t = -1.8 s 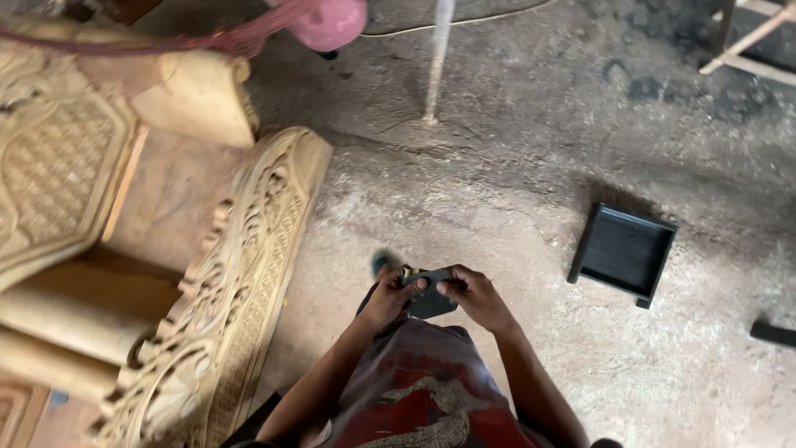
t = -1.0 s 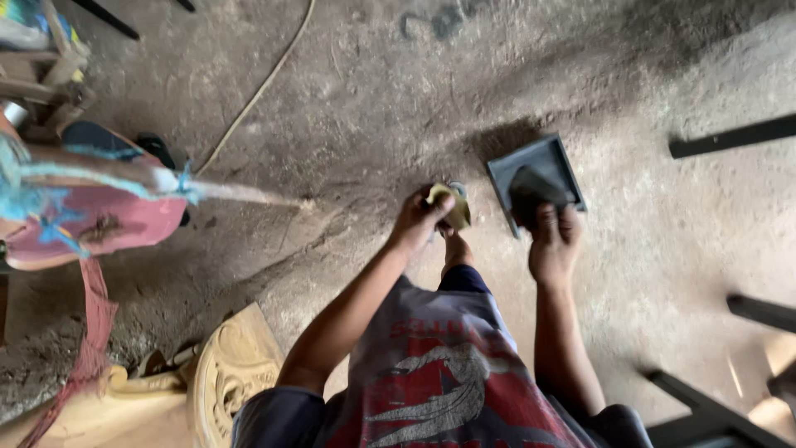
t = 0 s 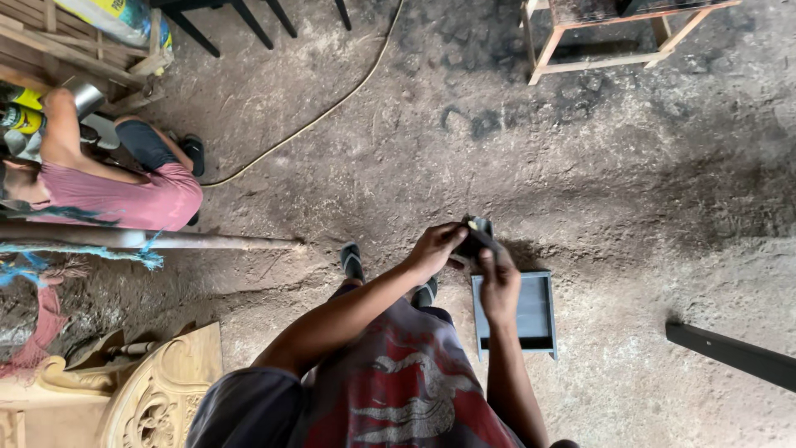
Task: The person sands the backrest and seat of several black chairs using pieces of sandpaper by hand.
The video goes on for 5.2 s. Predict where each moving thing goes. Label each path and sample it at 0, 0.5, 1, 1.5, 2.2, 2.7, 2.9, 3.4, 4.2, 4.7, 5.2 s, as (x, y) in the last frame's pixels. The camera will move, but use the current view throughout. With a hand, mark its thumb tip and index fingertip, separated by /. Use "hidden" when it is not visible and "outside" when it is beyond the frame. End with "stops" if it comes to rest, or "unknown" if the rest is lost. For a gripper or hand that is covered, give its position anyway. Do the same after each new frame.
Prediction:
dark sandpaper piece with yellow backing: (473, 231) (477, 216) (430, 227) (410, 235) (403, 220) (392, 191) (395, 221) (294, 260) (331, 238) (439, 247) (325, 233)
dark gray sandpaper piece: (481, 246) (524, 223) (481, 228) (442, 231) (425, 210) (424, 236) (446, 212) (466, 369) (520, 237) (513, 301) (483, 316)
left hand: (464, 232)/(472, 232) (460, 205)/(460, 211) (423, 207)/(436, 204) (411, 225)/(411, 221) (398, 210)/(412, 200) (385, 197)/(402, 186) (386, 211)/(402, 205) (298, 239)/(288, 261) (325, 230)/(336, 228) (431, 239)/(439, 233) (318, 224)/(318, 229)
right hand: (485, 250)/(480, 238) (511, 248)/(526, 227) (446, 225)/(447, 201) (448, 239)/(446, 217) (422, 216)/(416, 209) (430, 239)/(427, 222) (440, 235)/(450, 207) (453, 342)/(449, 370) (516, 234)/(520, 223) (504, 292)/(505, 284) (472, 324)/(473, 321)

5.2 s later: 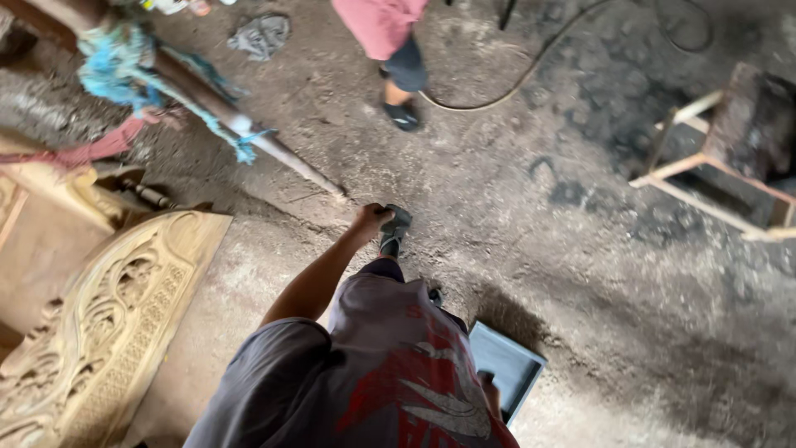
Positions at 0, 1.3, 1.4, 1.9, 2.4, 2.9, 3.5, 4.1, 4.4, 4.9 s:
dark sandpaper piece with yellow backing: (396, 221) outside outside outside outside outside hidden hidden hidden hidden
dark gray sandpaper piece: (486, 380) outside outside outside hidden hidden hidden hidden hidden hidden
left hand: (396, 210)/(391, 213) outside outside outside outside outside outside outside outside outside
right hand: (473, 380)/(473, 376) outside outside outside outside outside outside outside outside outside

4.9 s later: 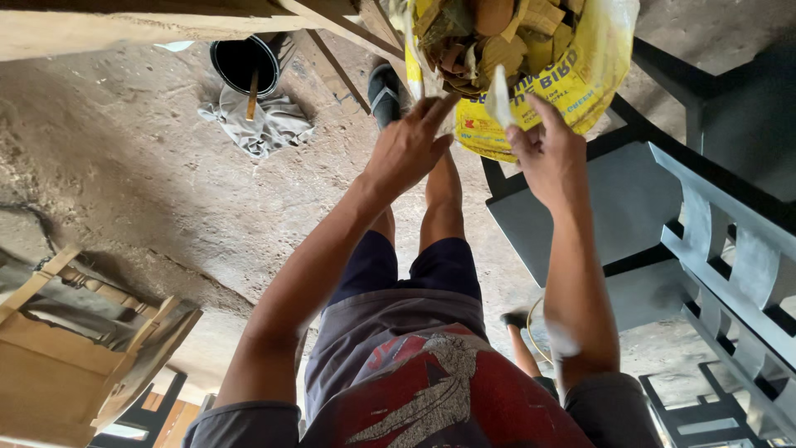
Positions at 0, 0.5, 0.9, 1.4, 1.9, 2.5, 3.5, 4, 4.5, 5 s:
rounded blue-gray sandpaper piece: hidden hidden (506, 54) (514, 105) (516, 131) (452, 127) (454, 72) (472, 111) (468, 228) (514, 374)
squarish brown-gray sandpaper piece: hidden hidden hidden hidden hidden hidden (543, 75) (513, 135) (520, 262) (547, 415)
left hand: (451, 133)/(456, 87) (430, 151)/(430, 121) (424, 128)/(423, 101) (483, 109)/(484, 101) (501, 148)/(494, 135) (437, 138)/(427, 78) (490, 102)/(465, 68) (485, 139)/(490, 139) (492, 258)/(484, 236) (507, 372)/(521, 357)
right hand: (512, 130)/(529, 102) (515, 7)/(520, 1) (537, 64)/(532, 74) (539, 117)/(537, 124) (527, 141)/(542, 132) (533, 8)/outside (555, 120)/(554, 138) (531, 157)/(535, 129) (529, 289)/(548, 268) (542, 410)/(564, 427)

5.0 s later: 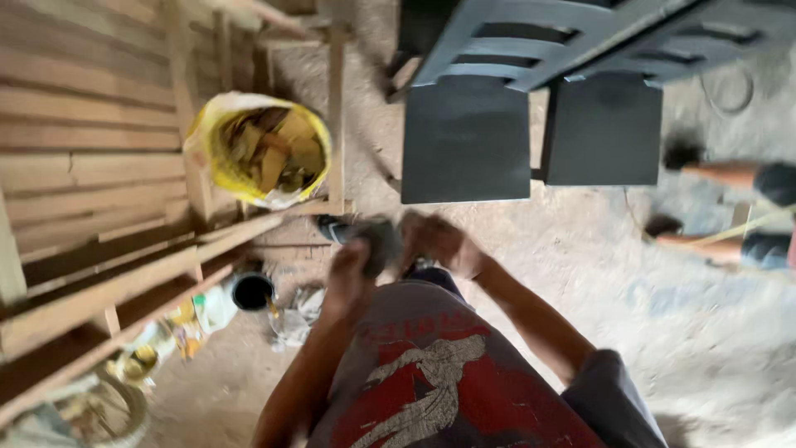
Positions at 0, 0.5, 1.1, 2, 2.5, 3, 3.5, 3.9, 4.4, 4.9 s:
rounded blue-gray sandpaper piece: (376, 244) (539, 321) (638, 377) (620, 342) (646, 377) (638, 373) (658, 320) (630, 325) (657, 353) (668, 366)
squarish brown-gray sandpaper piece: (410, 239) (596, 316) (649, 379) (668, 396) (600, 368) (693, 387) (651, 371) (660, 394) (707, 399) (717, 370)
left hand: (355, 245)/(373, 234) (532, 318)/(537, 314) (651, 373)/(635, 372) (628, 335)/(620, 346) (643, 349)/(631, 359) (636, 362)/(630, 370) (663, 340)/(633, 339) (632, 318)/(624, 328) (670, 347)/(670, 343) (678, 354)/(685, 364)
right hand: (425, 243)/(408, 232) (578, 343)/(580, 335) (637, 386)/(633, 379) (629, 396)/(642, 381) (602, 385)/(604, 378) (666, 391)/(658, 372) (673, 380)/(665, 371) (645, 411)/(664, 384) (694, 400)/(700, 389) (692, 391)/(723, 383)

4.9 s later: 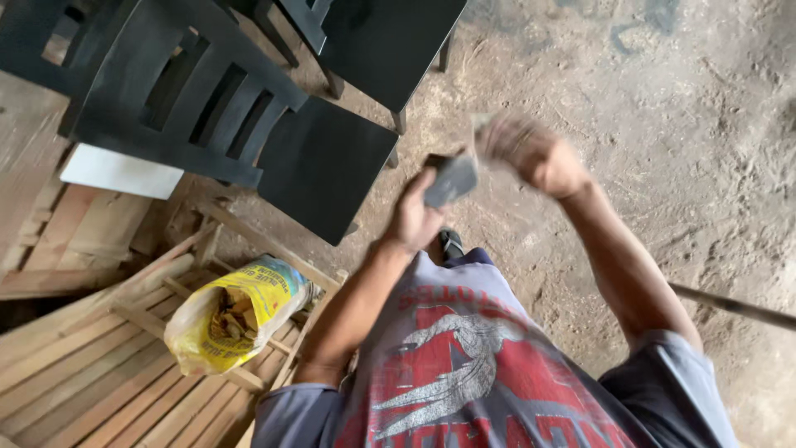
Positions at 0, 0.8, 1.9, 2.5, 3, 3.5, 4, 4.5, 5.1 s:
rounded blue-gray sandpaper piece: (450, 178) (449, 172) (517, 165) (443, 175) (468, 157) (417, 210) (394, 212) (384, 206) (264, 186)
squarish brown-gray sandpaper piece: (485, 134) (456, 196) hidden (533, 131) (477, 172) (471, 125) (458, 138) (400, 177) (279, 218)
left hand: (434, 168)/(466, 159) (430, 186)/(453, 175) (490, 162)/(521, 165) (434, 161)/(451, 147) (438, 155)/(459, 140) (398, 208)/(408, 192) (376, 218)/(390, 200) (367, 206)/(377, 186) (233, 197)/(255, 181)
right hand: (497, 167)/(499, 137) (454, 223)/(449, 190) (521, 221)/(510, 201) (535, 158)/(509, 140) (487, 159)/(472, 149) (485, 150)/(460, 140) (475, 163)/(450, 151) (422, 187)/(406, 195) (290, 218)/(271, 213)

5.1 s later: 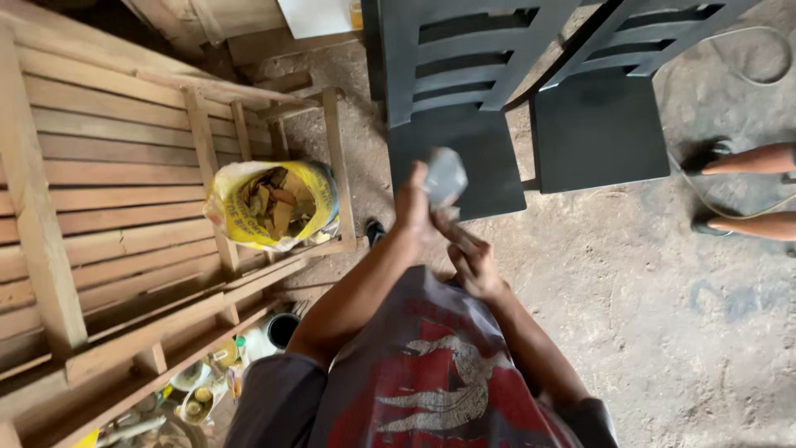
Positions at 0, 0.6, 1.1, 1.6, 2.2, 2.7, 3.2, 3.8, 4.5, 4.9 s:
rounded blue-gray sandpaper piece: (444, 177) (442, 154) (462, 143) (437, 183) (379, 211) (369, 221) (353, 218) (376, 211) (372, 190) (374, 179)
squarish brown-gray sandpaper piece: (450, 230) (525, 139) (505, 114) (535, 80) (540, 53) (430, 10) outside outside (486, 97) hidden
left hand: (417, 162)/(437, 161) (412, 145)/(421, 138) (434, 134)/(455, 132) (417, 167)/(431, 177) (368, 193)/(374, 201) (358, 207)/(368, 209) (343, 203)/(351, 204) (365, 195)/(376, 196) (364, 181)/(373, 182) (368, 173)/(371, 174)
right hand: (461, 241)/(448, 219) (524, 139)/(517, 140) (514, 123)/(509, 118) (561, 76)/(546, 68) (558, 61)/(555, 54) (429, 34)/(452, 21) (538, 19)/(543, 10) (434, 9)/outside (485, 113)/(493, 100) outside

